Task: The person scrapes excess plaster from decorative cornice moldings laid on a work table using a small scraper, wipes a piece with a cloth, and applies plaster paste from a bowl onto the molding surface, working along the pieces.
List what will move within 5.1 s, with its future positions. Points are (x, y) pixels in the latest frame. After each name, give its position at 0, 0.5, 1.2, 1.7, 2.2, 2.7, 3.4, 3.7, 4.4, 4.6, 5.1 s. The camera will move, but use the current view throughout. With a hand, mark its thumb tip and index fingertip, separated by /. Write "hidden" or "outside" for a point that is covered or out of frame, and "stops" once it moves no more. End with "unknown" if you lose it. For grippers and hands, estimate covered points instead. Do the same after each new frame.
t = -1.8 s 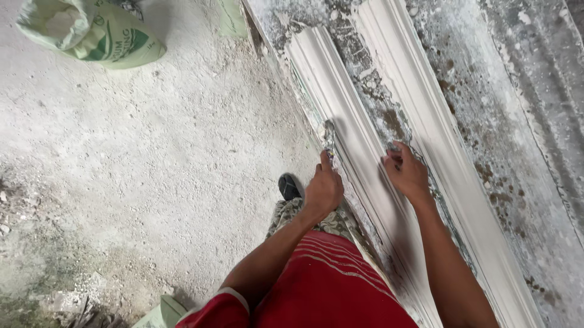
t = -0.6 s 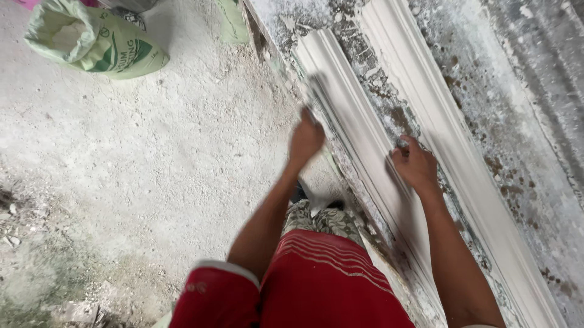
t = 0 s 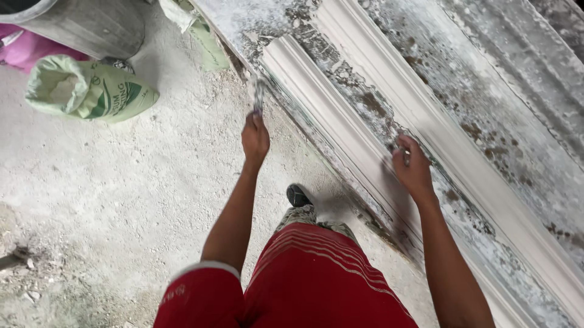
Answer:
small metal scraper with purple handle: (257, 106) (265, 145) outside (224, 1) outside (294, 117) (353, 194) (350, 184) (398, 236) (368, 198) (445, 287)
left hand: (258, 108)/(258, 104) (269, 145)/(267, 144) outside (235, 29)/(235, 17) outside (272, 117)/(292, 112) (338, 196)/(346, 195) (338, 182)/(350, 186) (387, 233)/(400, 237) (360, 203)/(376, 206) (434, 290)/(439, 287)
right hand: (393, 145)/(399, 129) (392, 199)/(394, 187) (282, 113)/(282, 106) (295, 115)/(298, 109) (300, 124)/(305, 119) (312, 178)/(317, 173) (327, 217)/(332, 210) (348, 249)/(354, 240) (372, 255)/(375, 248) (364, 282)/(367, 276) (359, 315)/(366, 310)

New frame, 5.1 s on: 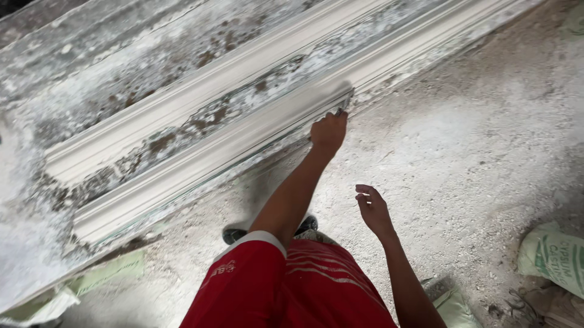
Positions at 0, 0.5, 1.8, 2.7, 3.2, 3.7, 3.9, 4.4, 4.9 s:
small metal scraper with purple handle: (341, 109) (281, 145) (467, 38) (534, 10) (497, 29) (522, 4) outside outside (536, 3)
left hand: (342, 119)/(342, 114) (280, 154)/(287, 145) (461, 51)/(465, 42) (535, 18)/(533, 14) (497, 39)/(501, 30) (528, 8)/(528, 1) outside outside (539, 8)/outside
right hand: (358, 192)/(357, 183) (388, 188)/(385, 181) (510, 83)/(499, 81) (570, 29)/(558, 28) (571, 23)/(558, 24) outside outside outside outside

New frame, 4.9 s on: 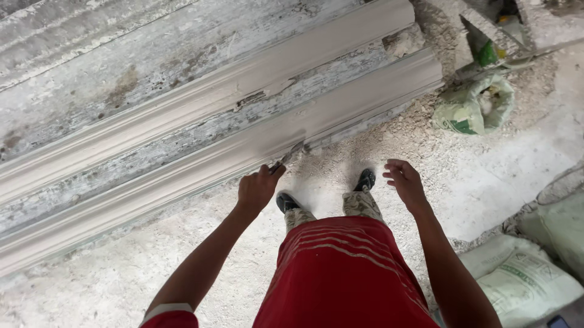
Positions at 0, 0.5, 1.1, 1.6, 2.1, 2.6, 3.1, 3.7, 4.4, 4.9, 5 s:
small metal scraper with purple handle: (281, 163) (403, 111) (408, 111) (416, 104) (421, 105) (388, 141) (355, 140) (338, 155) (317, 165) (386, 148) (365, 151)
left hand: (283, 169)/(291, 158) (399, 121)/(402, 111) (407, 118)/(412, 106) (413, 116)/(415, 106) (421, 115)/(423, 104) (392, 143)/(386, 141) (355, 124)/(363, 124) (344, 149)/(345, 151) (316, 160)/(325, 162) (390, 152)/(392, 155) (371, 149)/(375, 152)
right hand: (389, 162)/(384, 155) (434, 120)/(425, 116) (461, 113)/(451, 108) (469, 122)/(460, 117) (465, 119)/(454, 114) (458, 140)/(448, 135) (437, 127)/(427, 124) (421, 130)/(412, 128) (409, 133)/(401, 132) (430, 135)/(422, 132) (431, 138)/(423, 136)

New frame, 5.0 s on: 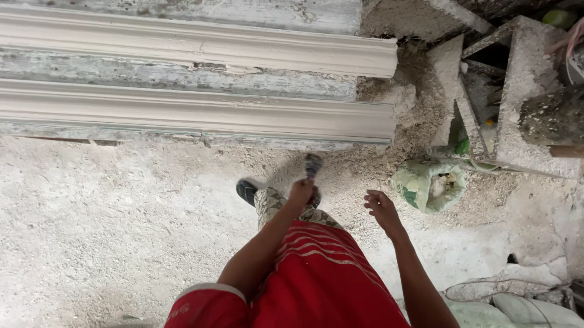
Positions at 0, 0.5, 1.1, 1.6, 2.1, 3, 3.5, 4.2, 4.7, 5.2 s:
small metal scraper with purple handle: (309, 175) (312, 178) (199, 191) (34, 233) outside outside outside outside outside outside
left hand: (315, 176)/(318, 181) (312, 182)/(314, 188) (196, 200)/(206, 200) (36, 241)/(36, 230) outside outside outside outside outside outside
right hand: (366, 191)/(363, 186) (349, 182)/(346, 176) (246, 186)/(248, 183) (66, 211)/(79, 208) outside outside outside outside outside outside

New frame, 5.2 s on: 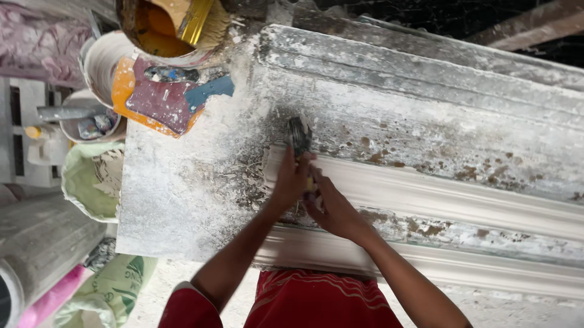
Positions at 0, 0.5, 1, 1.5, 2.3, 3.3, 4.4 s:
small metal scraper with purple handle: (304, 159) (280, 125) (326, 151) (351, 150) (560, 187) outside outside
left hand: (305, 152)/(298, 140) (275, 137)/(275, 123) (322, 155)/(332, 150) (353, 151)/(352, 146) (557, 187)/(556, 180) outside outside
right hand: (307, 202)/(313, 163) (401, 217)/(400, 208) (405, 225)/(442, 223) (410, 230)/(435, 223) (496, 264)/(503, 250) outside outside

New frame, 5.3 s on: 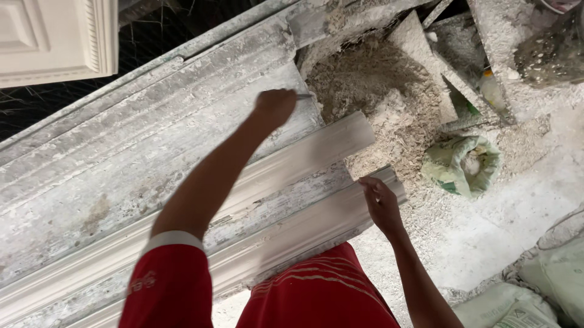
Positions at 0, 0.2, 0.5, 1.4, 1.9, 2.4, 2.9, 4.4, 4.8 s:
small metal scraper with purple handle: (292, 97) (324, 111) (300, 61) (160, 325) outside outside outside outside outside
left hand: (291, 107)/(297, 99) (320, 114)/(329, 99) (305, 85)/(307, 80) outside/(163, 325) outside outside outside outside outside
right hand: (364, 185)/(359, 178) (365, 184)/(360, 177) (390, 189)/(385, 180) (198, 245)/(197, 238) outside outside outside outside outside

